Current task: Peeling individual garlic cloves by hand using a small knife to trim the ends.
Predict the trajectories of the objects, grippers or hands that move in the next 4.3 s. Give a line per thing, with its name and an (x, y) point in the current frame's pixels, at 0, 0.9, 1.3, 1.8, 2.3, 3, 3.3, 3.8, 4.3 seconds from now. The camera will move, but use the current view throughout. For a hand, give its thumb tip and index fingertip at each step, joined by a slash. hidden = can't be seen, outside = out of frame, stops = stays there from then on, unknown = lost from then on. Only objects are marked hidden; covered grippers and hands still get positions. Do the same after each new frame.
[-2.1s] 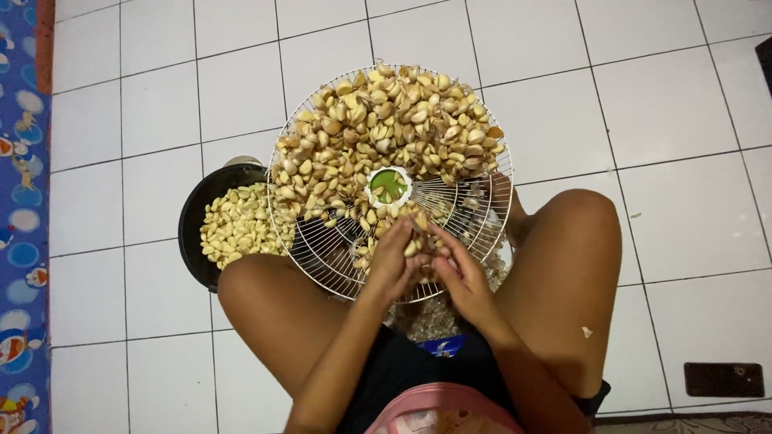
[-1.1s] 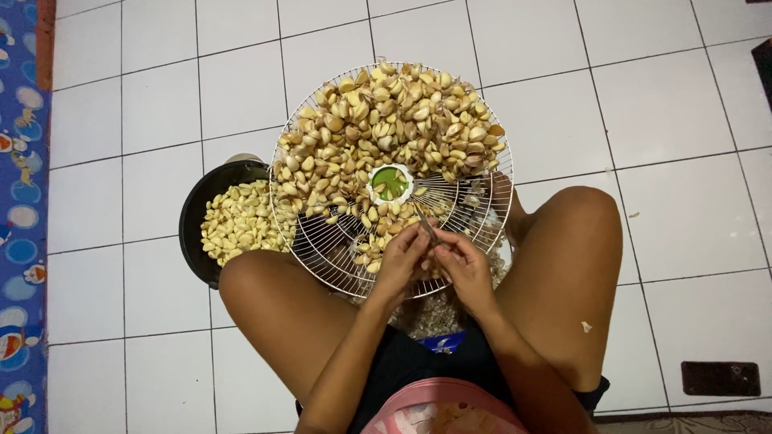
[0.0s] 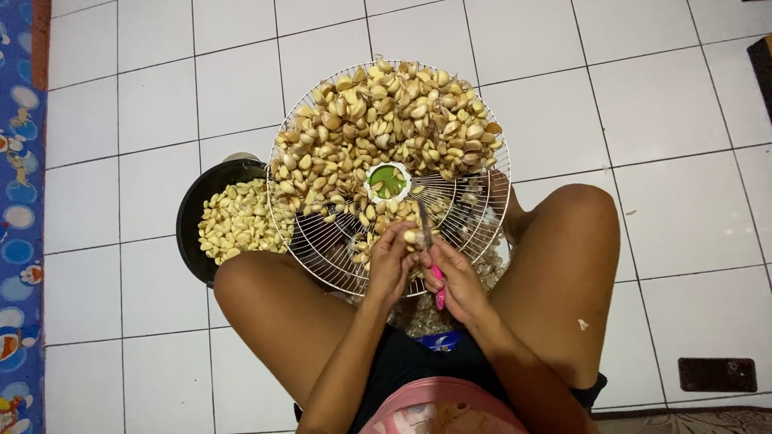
small knife with pink handle: (431, 253) (469, 251) (465, 251) (457, 247) (455, 243) (455, 256) (453, 256) (436, 238) (433, 304)
handful of garlic cloves: (411, 237) (421, 232) (426, 230) (420, 230) (425, 234) (432, 234) (430, 235) (421, 243) (389, 209)
left hand: (404, 229)/(413, 222) (452, 231)/(439, 211) (441, 229)/(441, 218) (433, 226)/(432, 217) (430, 226)/(434, 219) (426, 226)/(431, 220) (425, 228)/(430, 222) (424, 233)/(425, 231) (407, 205)/(405, 199)
right hand: (436, 247)/(424, 231) (451, 257)/(449, 224) (466, 238)/(460, 220) (462, 242)/(455, 222) (463, 242)/(448, 223) (452, 248)/(447, 222) (448, 250)/(446, 224) (443, 249)/(443, 225) (424, 313)/(408, 286)

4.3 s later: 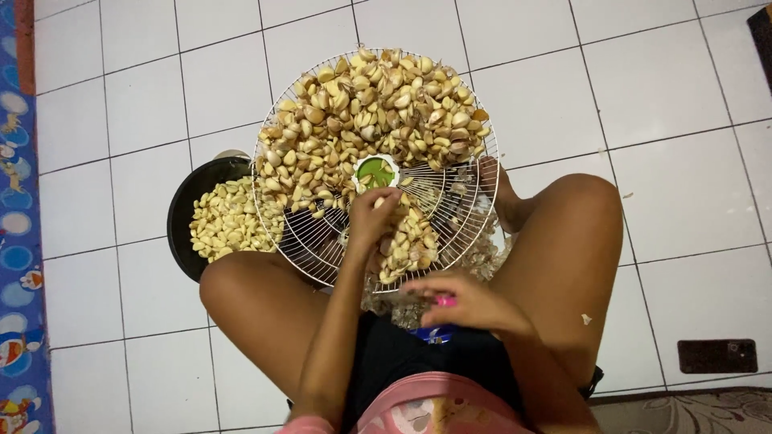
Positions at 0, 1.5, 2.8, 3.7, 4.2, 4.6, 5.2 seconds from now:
small knife with pink handle: (427, 299) (445, 254) (430, 272) (452, 258) (452, 246) (449, 257) (422, 229)
handful of garlic cloves: (381, 203) (415, 225) (380, 216) (389, 184) (406, 207) (422, 227) (405, 238)
left hand: (400, 198)/(398, 192) (425, 221)/(425, 213) (374, 196)/(380, 187) (408, 188)/(410, 181) (402, 205)/(404, 199) (416, 217)/(423, 210) (408, 225)/(413, 224)
right hand: (418, 308)/(402, 281) (443, 240)/(439, 218) (433, 262)/(417, 244) (435, 261)/(439, 229) (445, 241)/(446, 212) (444, 236)/(438, 209) (420, 246)/(423, 220)

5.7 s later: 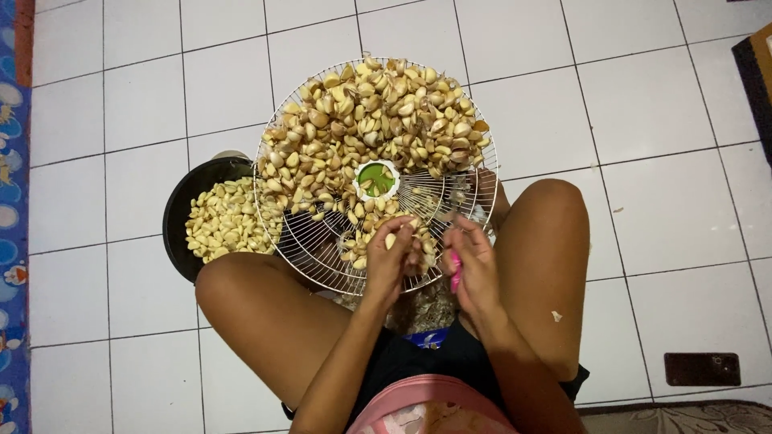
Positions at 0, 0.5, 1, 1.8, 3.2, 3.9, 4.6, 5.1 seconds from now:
small knife with pink handle: (455, 241) (430, 245) (422, 235) (422, 319) (441, 240) (447, 248) (442, 252) (442, 254)
left hand: (409, 227)/(410, 219) (413, 231)/(404, 223) (407, 234)/(409, 228) (412, 215)/(412, 210) (431, 237)/(428, 229) (426, 233)/(425, 225) (418, 236)/(419, 228) (420, 237)/(421, 229)
right hand: (453, 234)/(450, 219) (427, 248)/(427, 223) (425, 250)/(429, 224) (407, 345)/(405, 326) (442, 248)/(442, 226) (454, 243)/(438, 225) (444, 250)/(437, 226) (442, 246)/(438, 224)

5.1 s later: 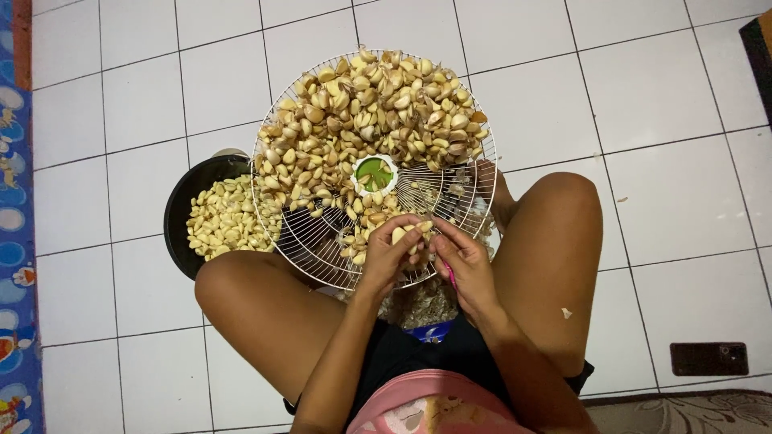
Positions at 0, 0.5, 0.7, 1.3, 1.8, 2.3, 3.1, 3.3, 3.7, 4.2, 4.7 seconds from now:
small knife with pink handle: (440, 247) (430, 241) (431, 253) (436, 288) (478, 249) (482, 241) (488, 238) (487, 238) (487, 236) (483, 236) (468, 244)
handful of garlic cloves: (409, 233) (372, 239) (245, 212) hidden hidden hidden hidden hidden hidden hidden hidden
handful of garlic cloves: hidden hidden hidden hidden hidden (397, 195) (403, 200) (393, 183) (411, 192) (420, 199) (431, 208)
left hand: (418, 230)/(419, 222) (369, 216)/(369, 212) (269, 203)/(259, 195) (403, 210)/(407, 205) (402, 225)/(408, 215) (409, 203)/(410, 190) (416, 212)/(417, 202) (406, 182)/(409, 174) (417, 196)/(414, 189) (420, 199)/(416, 190) (426, 205)/(426, 194)
right hand: (440, 239)/(435, 217) (434, 247)/(429, 223) (417, 309)/(395, 290) (414, 304)/(405, 279) (453, 258)/(446, 241) (459, 251)/(452, 235) (464, 244)/(456, 229) (463, 245)/(455, 229) (463, 245)/(456, 230) (459, 244)/(451, 229) (464, 233)/(462, 206)

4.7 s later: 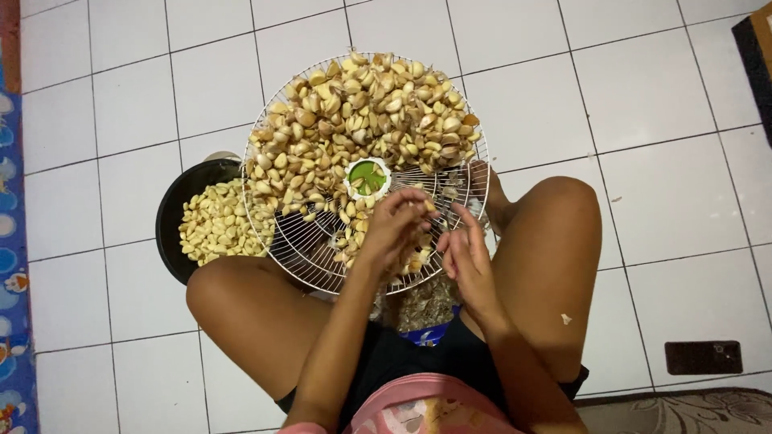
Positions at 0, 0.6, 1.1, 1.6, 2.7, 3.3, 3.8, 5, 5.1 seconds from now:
small knife with pink handle: (462, 245) (432, 232) (452, 233) (426, 236) (434, 247) (454, 249) (411, 308) (433, 241) (431, 239)
handful of garlic cloves: (426, 209) (408, 232) (402, 224) (404, 238) (404, 235) (404, 225) (406, 183) (411, 233) (409, 233)
left hand: (420, 206)/(420, 194) (428, 230)/(422, 221) (409, 222)/(405, 213) (420, 231)/(417, 226) (422, 234)/(418, 227) (413, 226)/(408, 212) (425, 189)/(421, 178) (426, 227)/(423, 221) (424, 229)/(422, 224)
right hand: (458, 234)/(456, 206) (435, 244)/(433, 219) (456, 230)/(448, 207) (429, 247)/(429, 222) (434, 243)/(430, 223) (453, 240)/(447, 218) (408, 325)/(420, 320) (436, 246)/(436, 215) (433, 248)/(432, 218)

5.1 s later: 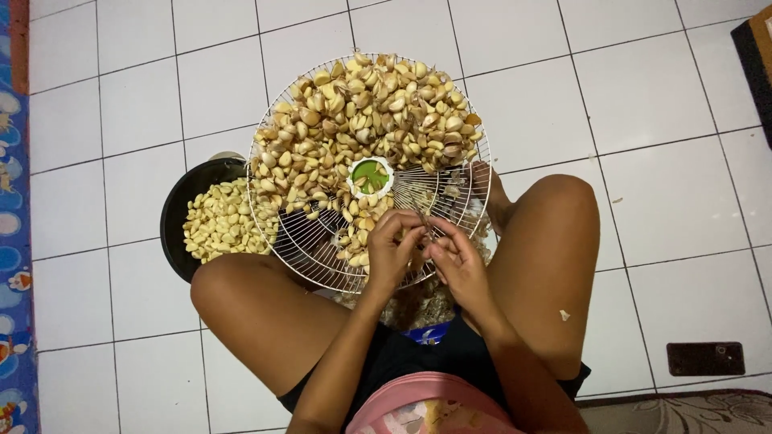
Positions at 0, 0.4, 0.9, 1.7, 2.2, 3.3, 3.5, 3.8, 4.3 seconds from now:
small knife with pink handle: (433, 239) (433, 237) (439, 242) (425, 288) (426, 282) (442, 241) (430, 267) (409, 312) (429, 251)
handful of garlic cloves: (411, 233) (405, 234) (411, 232) (380, 223) hidden (410, 234) (400, 232) hidden hidden
left hand: (426, 228)/(424, 223) (426, 231)/(422, 222) (418, 228)/(414, 220) (390, 215)/(394, 209) (424, 251)/(425, 246) (418, 221)/(416, 213) (416, 211)/(415, 205) (423, 209)/(422, 206) (419, 229)/(420, 223)
right hand: (435, 247)/(435, 217) (433, 242)/(431, 221) (441, 240)/(436, 222) (434, 285)/(411, 267) (405, 294)/(401, 261) (412, 276)/(415, 274) (399, 302)/(412, 304) (392, 336)/(408, 333) (413, 283)/(413, 255)

